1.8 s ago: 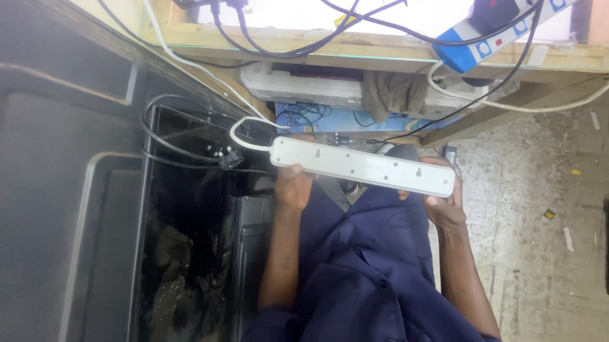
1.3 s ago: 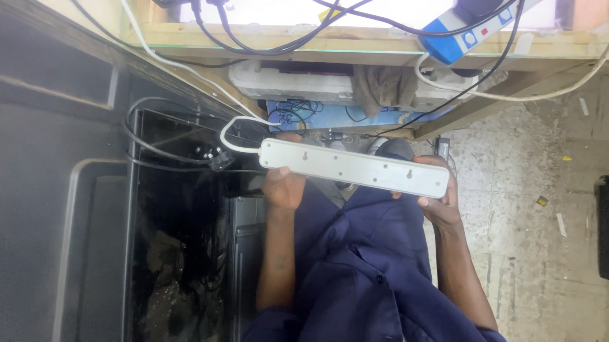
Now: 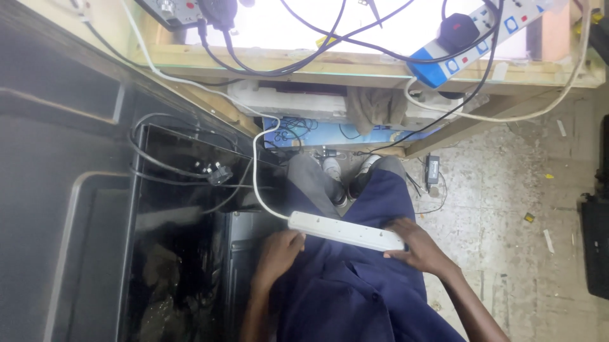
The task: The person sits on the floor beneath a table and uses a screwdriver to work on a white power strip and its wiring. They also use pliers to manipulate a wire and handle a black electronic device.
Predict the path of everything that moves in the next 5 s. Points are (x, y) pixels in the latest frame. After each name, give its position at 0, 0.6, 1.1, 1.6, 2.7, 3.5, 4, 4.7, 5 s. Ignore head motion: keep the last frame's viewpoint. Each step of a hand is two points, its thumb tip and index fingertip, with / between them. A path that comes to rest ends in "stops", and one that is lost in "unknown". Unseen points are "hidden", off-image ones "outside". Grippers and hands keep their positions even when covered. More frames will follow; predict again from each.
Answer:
long screwdriver with black and yellow handle: hidden (596, 21) (599, 19) (598, 128) (326, 184) (321, 182) (322, 185) (322, 183) (321, 180)
left hand: (304, 233)/(303, 247) (360, 193)/(364, 191) (373, 191)/(376, 187) (325, 168)/(330, 171) (291, 97)/(300, 91) (288, 92)/(297, 87) (290, 104)/(302, 117) (291, 105)/(299, 116) (298, 106)/(304, 116)
right hand: (384, 253)/(383, 231) (385, 233)/(387, 211) outside outside/(599, 144) (351, 234)/(331, 240) (346, 231)/(331, 240) (347, 237)/(321, 237) (349, 245)/(335, 254) (345, 244)/(327, 239)

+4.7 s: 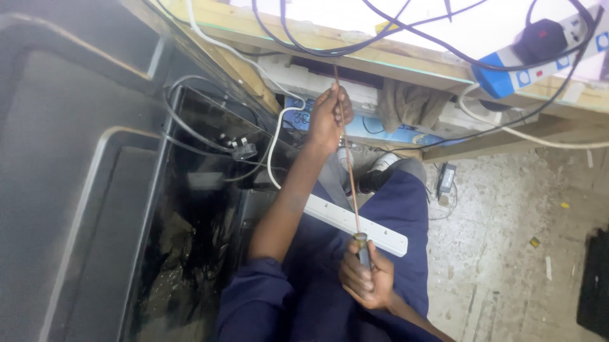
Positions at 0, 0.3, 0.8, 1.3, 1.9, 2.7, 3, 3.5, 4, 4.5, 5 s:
left hand: (331, 85)/(338, 98) (337, 88)/(343, 100) (333, 82)/(342, 93) (326, 75)/(336, 77) (325, 64)/(336, 65) (330, 62)/(340, 67) (332, 62)/(339, 68) (329, 65)/(336, 71) stops
right hand: (368, 241)/(353, 249) (363, 240)/(344, 231) (359, 240)/(352, 224) (346, 242)/(345, 227) (350, 245)/(344, 236) (350, 249)/(350, 233) (361, 250)/(344, 244) (362, 243)/(344, 235) (355, 254)/(346, 239) (359, 255)/(354, 236) (366, 246)/(341, 247)

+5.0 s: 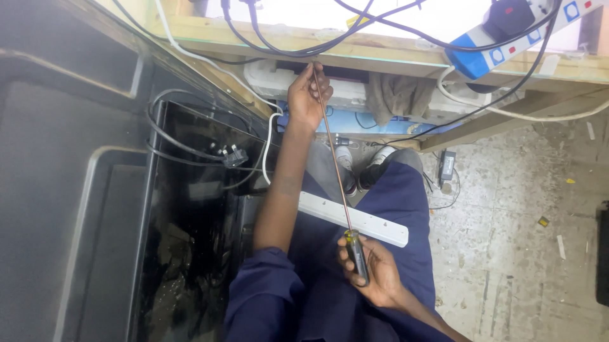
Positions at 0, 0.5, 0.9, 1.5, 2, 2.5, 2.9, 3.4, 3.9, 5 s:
long screwdriver with black and yellow handle: (338, 176) (374, 189) (390, 192) stops
left hand: (310, 66)/(318, 67) (355, 80)/(364, 85) (387, 77)/(396, 86) (389, 76)/(393, 88) (391, 78)/(395, 90) (394, 77)/(398, 89) (393, 78)/(398, 87) (394, 77)/(399, 87) stops
right hand: (363, 239)/(339, 242) (387, 259)/(373, 251) (398, 258)/(376, 250) (393, 254)/(372, 249) (396, 252)/(373, 251) (388, 258)/(378, 258) (397, 257)/(373, 258) (392, 260)/(374, 254) (399, 253)/(375, 261) (396, 254)/(373, 259)

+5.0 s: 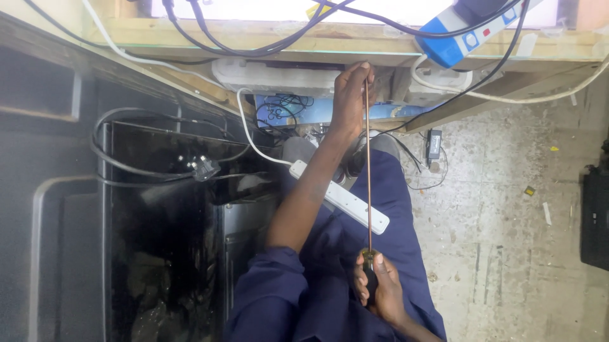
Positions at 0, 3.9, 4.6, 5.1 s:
long screwdriver with black and yellow handle: (368, 188) (367, 200) (384, 194) (574, 178)
left hand: (366, 69)/(369, 83) (356, 77)/(363, 88) (362, 65)/(374, 74) (367, 75)/(376, 83)
right hand: (381, 254)/(358, 260) (374, 266)/(352, 267) (391, 261)/(371, 259) (502, 223)/(493, 217)

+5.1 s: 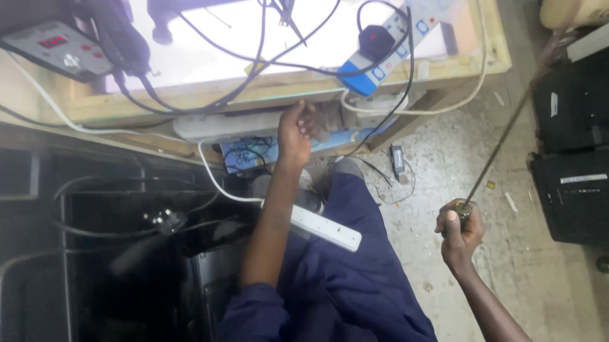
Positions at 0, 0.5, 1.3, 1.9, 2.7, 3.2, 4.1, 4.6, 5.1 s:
long screwdriver with black and yellow handle: (493, 158) (393, 154) hidden hidden hidden hidden hidden hidden hidden
claw hammer: (195, 3) (195, 3) (195, 3) outside outside (211, 21) (332, 160) (319, 143) (318, 144)
left hand: (302, 102)/(311, 108) (302, 99)/(311, 106) (290, 96)/(300, 103) (286, 96)/(294, 103) (284, 95)/(291, 103) (286, 95)/(294, 102) (288, 92)/(287, 101) (290, 93)/(299, 95) (288, 92)/(299, 92)
right hand: (449, 209)/(441, 206) (402, 188)/(407, 195) (348, 104)/(355, 104) outside outside unknown

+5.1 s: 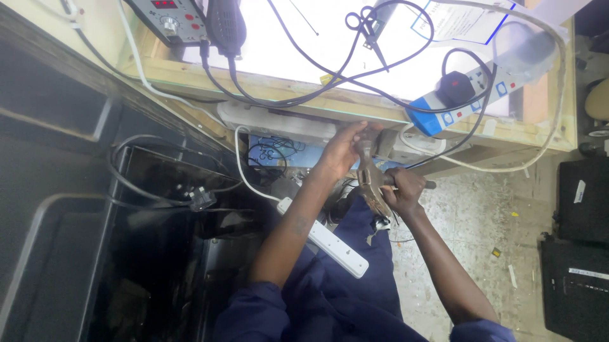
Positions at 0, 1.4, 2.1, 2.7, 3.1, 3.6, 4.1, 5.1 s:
claw hammer: (388, 179) (388, 177) (390, 176) (438, 59) (385, 34) (385, 39) stops
left hand: (369, 120)/(377, 123) (367, 123)/(374, 126) (367, 120)/(366, 122) (352, 185)/(361, 186) (349, 208)/(360, 214) (355, 216)/(367, 220) (346, 227)/(353, 214) (369, 172)/(377, 167)
right hand: (376, 182)/(385, 175) (376, 180)/(384, 175) (375, 178)/(386, 174) (384, 64)/(401, 63) (346, 34)/(357, 26) (431, 157)/(429, 147) (422, 132)/(424, 131) (401, 317)/(389, 310)

